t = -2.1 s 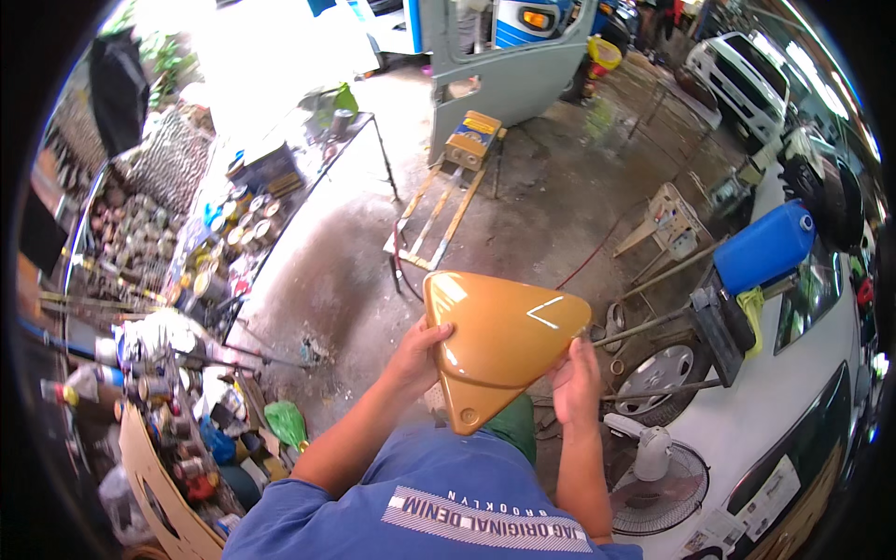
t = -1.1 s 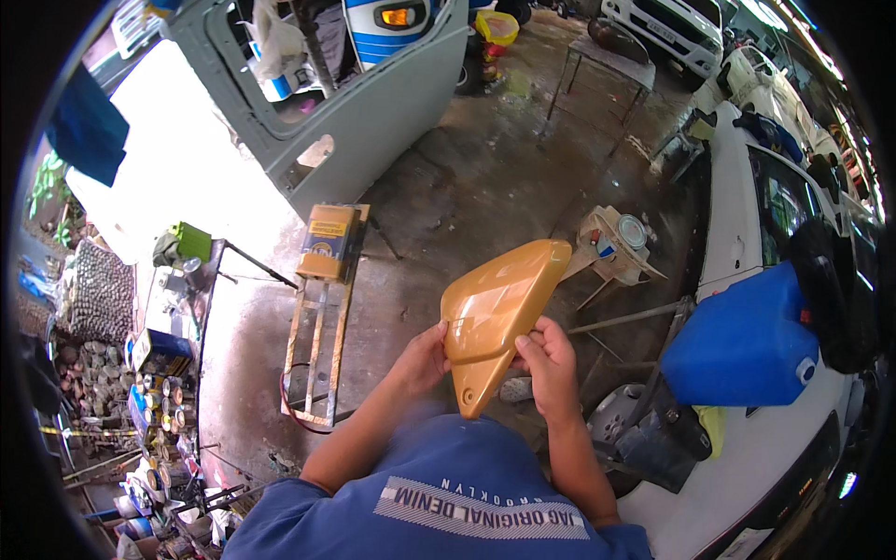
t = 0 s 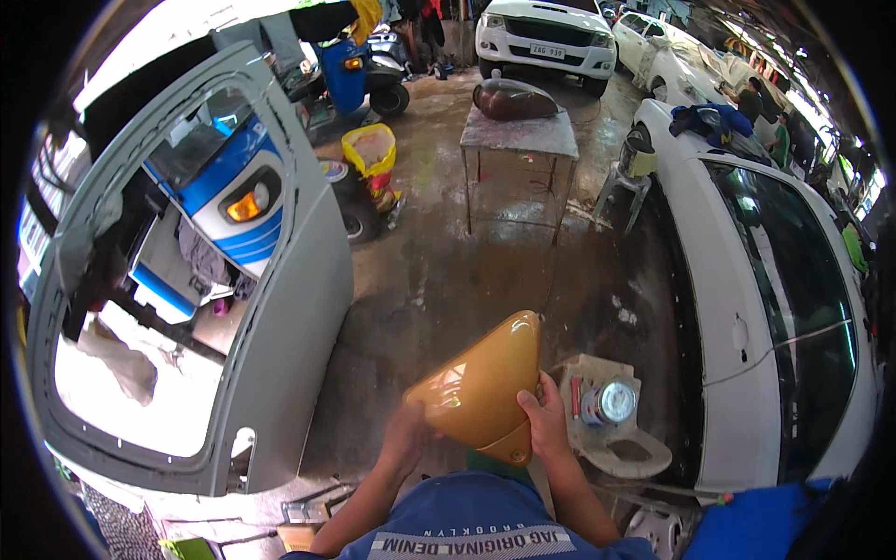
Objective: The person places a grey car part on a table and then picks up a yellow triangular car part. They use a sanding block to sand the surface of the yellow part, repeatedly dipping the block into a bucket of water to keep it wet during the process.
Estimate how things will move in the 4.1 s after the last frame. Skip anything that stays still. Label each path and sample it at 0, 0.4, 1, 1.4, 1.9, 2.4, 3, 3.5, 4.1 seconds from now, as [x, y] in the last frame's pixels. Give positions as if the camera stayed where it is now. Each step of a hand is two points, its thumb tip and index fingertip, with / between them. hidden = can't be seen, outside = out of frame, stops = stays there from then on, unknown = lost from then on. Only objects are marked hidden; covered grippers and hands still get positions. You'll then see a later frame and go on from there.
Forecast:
yellow triangular side cover: [486, 388] [527, 244] [580, 187] [574, 137] [554, 127] [551, 140] stops
grey-brown motorcycle fuel tank: [514, 101] [514, 101] [514, 101] [514, 101] [514, 101] [514, 101] [510, 113] [512, 111] [482, 96]
left hand: [417, 405]/[434, 400] [464, 276]/[473, 279] [541, 225]/[540, 230] [519, 161]/[518, 168] [492, 139]/[491, 145] [484, 104]/[483, 112] [464, 94]/[475, 109] [471, 91]/[477, 106] [439, 107]/[452, 116]
right hand: [521, 392]/[525, 369] [553, 253]/[552, 243] [617, 212]/[611, 217] [608, 158]/[604, 165] [579, 137]/[572, 141] [571, 150]/[573, 160] [563, 114]/[562, 126] [565, 108]/[559, 118] [527, 73]/[525, 84]

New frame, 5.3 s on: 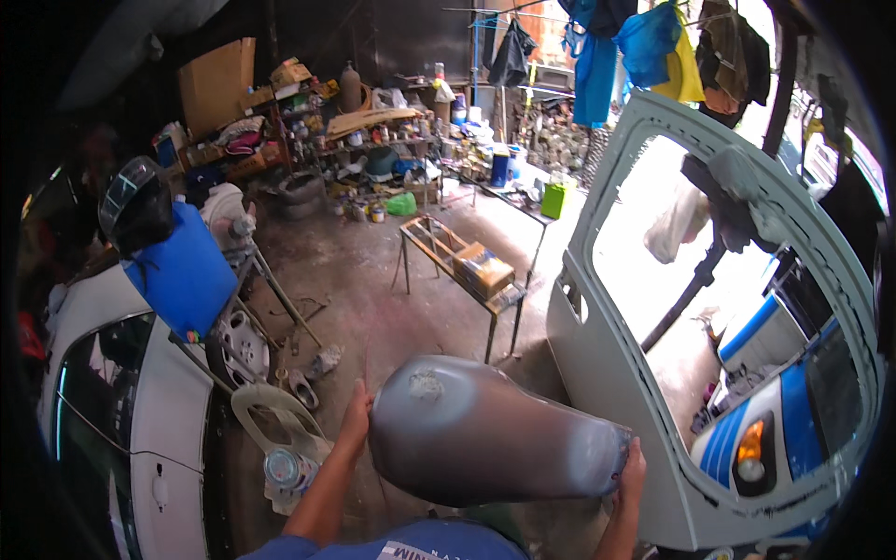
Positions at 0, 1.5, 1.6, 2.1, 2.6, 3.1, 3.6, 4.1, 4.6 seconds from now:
grey-brown motorcycle fuel tank: [487, 434] [380, 185] [373, 177] [359, 163] [350, 141] [349, 131] [351, 108] [369, 107] [370, 113]
left hand: [356, 381]/[388, 399] [311, 177]/[325, 189] [308, 172]/[322, 184] [310, 157]/[320, 168] [313, 132]/[322, 141] [312, 123]/[319, 133] [317, 99]/[322, 109] [340, 94]/[341, 106] [342, 103]/[340, 115]
right hand: [640, 438]/[622, 448] [455, 181]/[451, 191] [444, 171]/[442, 180] [419, 154]/[417, 163] [404, 137]/[403, 145] [394, 126]/[392, 134] [390, 104]/[392, 112] [405, 101]/[405, 109] [404, 109]/[402, 115]

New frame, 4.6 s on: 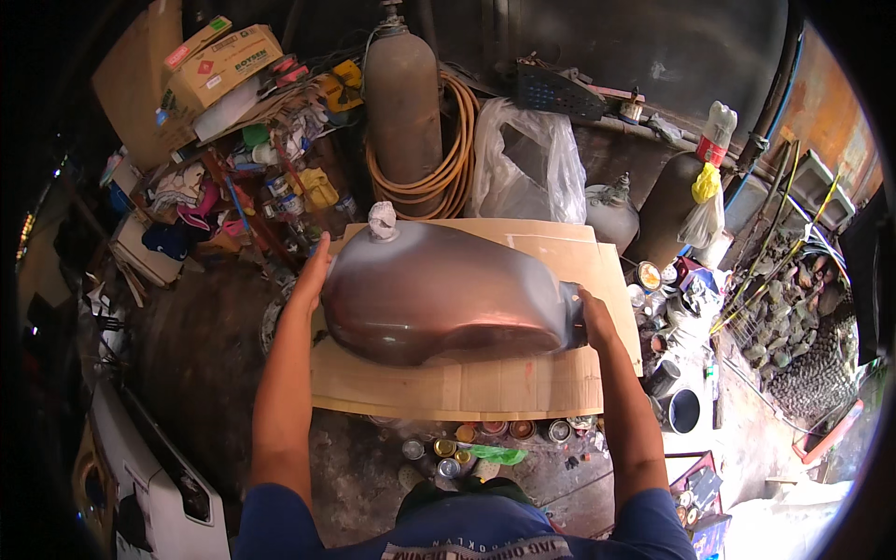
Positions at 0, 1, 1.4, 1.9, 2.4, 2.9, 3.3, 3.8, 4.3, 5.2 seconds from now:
left hand: [319, 234]/[331, 260] [304, 248]/[300, 241] [338, 293]/[327, 259] [419, 498]/[426, 492] [360, 477]/[356, 464] [413, 529]/[414, 519] outside outside unknown
right hand: [581, 285]/[566, 300] [622, 361]/[632, 350] [584, 453]/[606, 437] outside outside outside outside outside outside unknown

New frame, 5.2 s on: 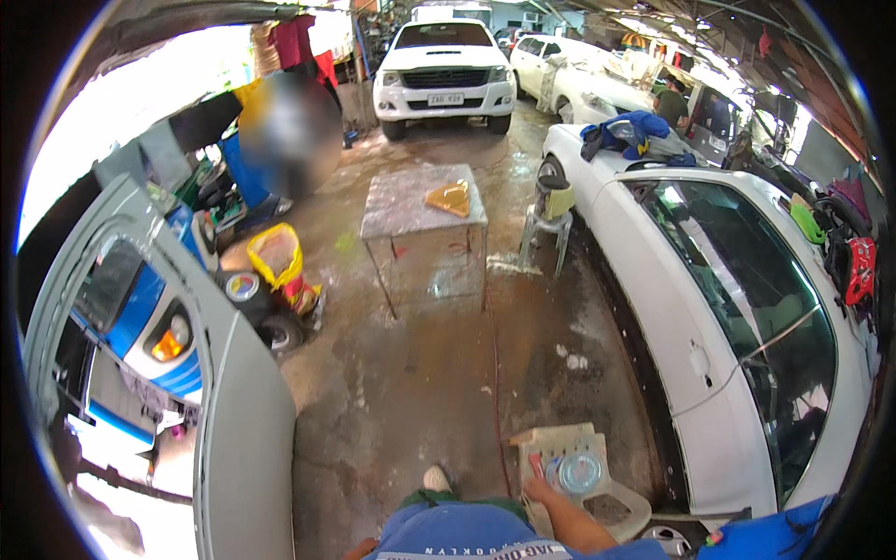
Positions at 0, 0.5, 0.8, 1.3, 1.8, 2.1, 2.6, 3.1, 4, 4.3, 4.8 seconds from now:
dark sandpaper sanding block: hidden hidden hidden hidden hidden hidden hidden [521, 222] [517, 198] stops
left hand: [385, 535]/[383, 541] [404, 350]/[401, 354] [428, 350]/[421, 361] [472, 274]/[467, 282] [489, 228]/[486, 234] [473, 260]/[472, 269] [511, 250]/[511, 261] [522, 205]/[520, 212] [514, 198]/[516, 202] [510, 196]/[515, 201] [516, 194]/[522, 199]
right hand: [523, 491]/[528, 490] [531, 457]/[531, 464] [549, 400]/[551, 407] [559, 351]/[564, 358] [537, 217]/[539, 215] [514, 208]/[515, 209] [500, 232]/[499, 234] [520, 218]/[519, 223] [527, 199]/[527, 191] stops

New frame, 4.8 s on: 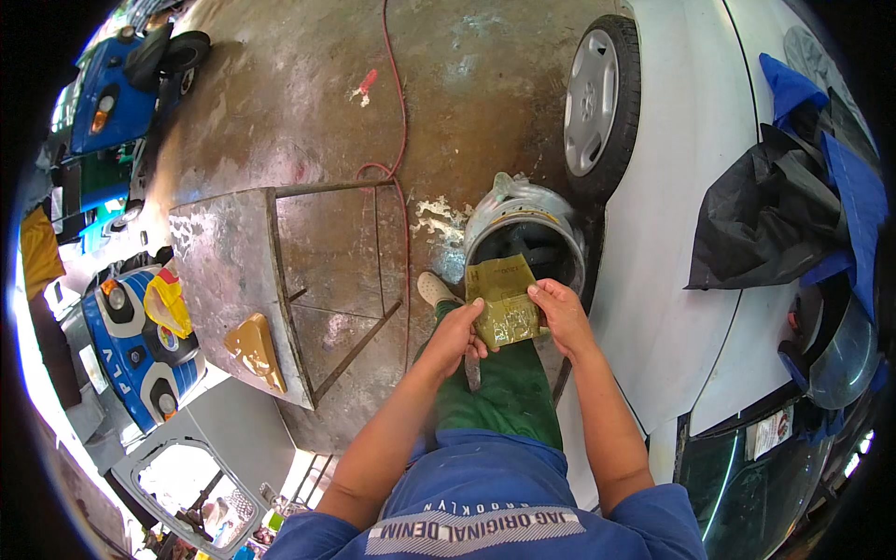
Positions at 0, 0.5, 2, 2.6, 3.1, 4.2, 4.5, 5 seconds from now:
yellow triangular side cover: [255, 350] [255, 350] [255, 350] [255, 350] [264, 336] [225, 357] [211, 390] [187, 430]
dark sandpaper sanding block: [503, 300] [529, 270] [315, 422] [321, 415] [411, 343] [288, 284] [255, 300] [189, 338]
left hand: [479, 299]/[493, 319] [520, 285]/[521, 285] [314, 428]/[310, 418] [315, 416]/[319, 407] [269, 343]/[274, 347] [246, 399]/[232, 380] [232, 428]/[214, 398] [222, 431]/[212, 408]
right hand: [532, 289]/[525, 294] [541, 261]/[535, 259] [309, 426]/[321, 411] [331, 422]/[316, 408] [403, 324]/[400, 322] [283, 270]/[273, 270] [227, 304]/[220, 298] [188, 349]/[186, 325]

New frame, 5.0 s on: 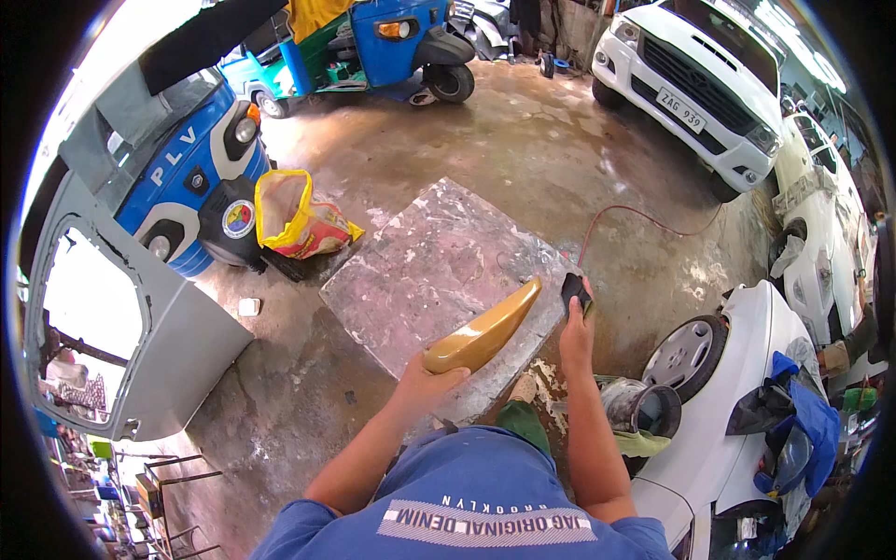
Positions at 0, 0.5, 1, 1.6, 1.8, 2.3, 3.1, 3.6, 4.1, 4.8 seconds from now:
yellow triangular side cover: [482, 335] [485, 336] [484, 354] [473, 358] [466, 356] [465, 355] [478, 353] [487, 314] [496, 309] [485, 323]
dark sandpaper sanding block: [574, 293] [467, 374] [521, 343] [491, 365] [481, 372] [466, 361] [454, 365] [439, 348] [475, 285] [502, 284]
left hand: [468, 376]/[462, 347] [463, 384]/[465, 364] [464, 396]/[466, 381] [449, 405]/[450, 394] [444, 401]/[443, 391] [436, 400]/[437, 382] [450, 395]/[451, 371] [415, 324]/[451, 303] [422, 342]/[463, 307] [418, 355]/[457, 313]
right hand: [575, 297]/[574, 284] [478, 422]/[450, 382] [510, 388]/[499, 340] [511, 369]/[505, 324] [492, 387]/[481, 342] [478, 410]/[465, 355] [465, 414]/[454, 364] [430, 378]/[439, 320] [465, 326]/[481, 271] [487, 296]/[507, 244]

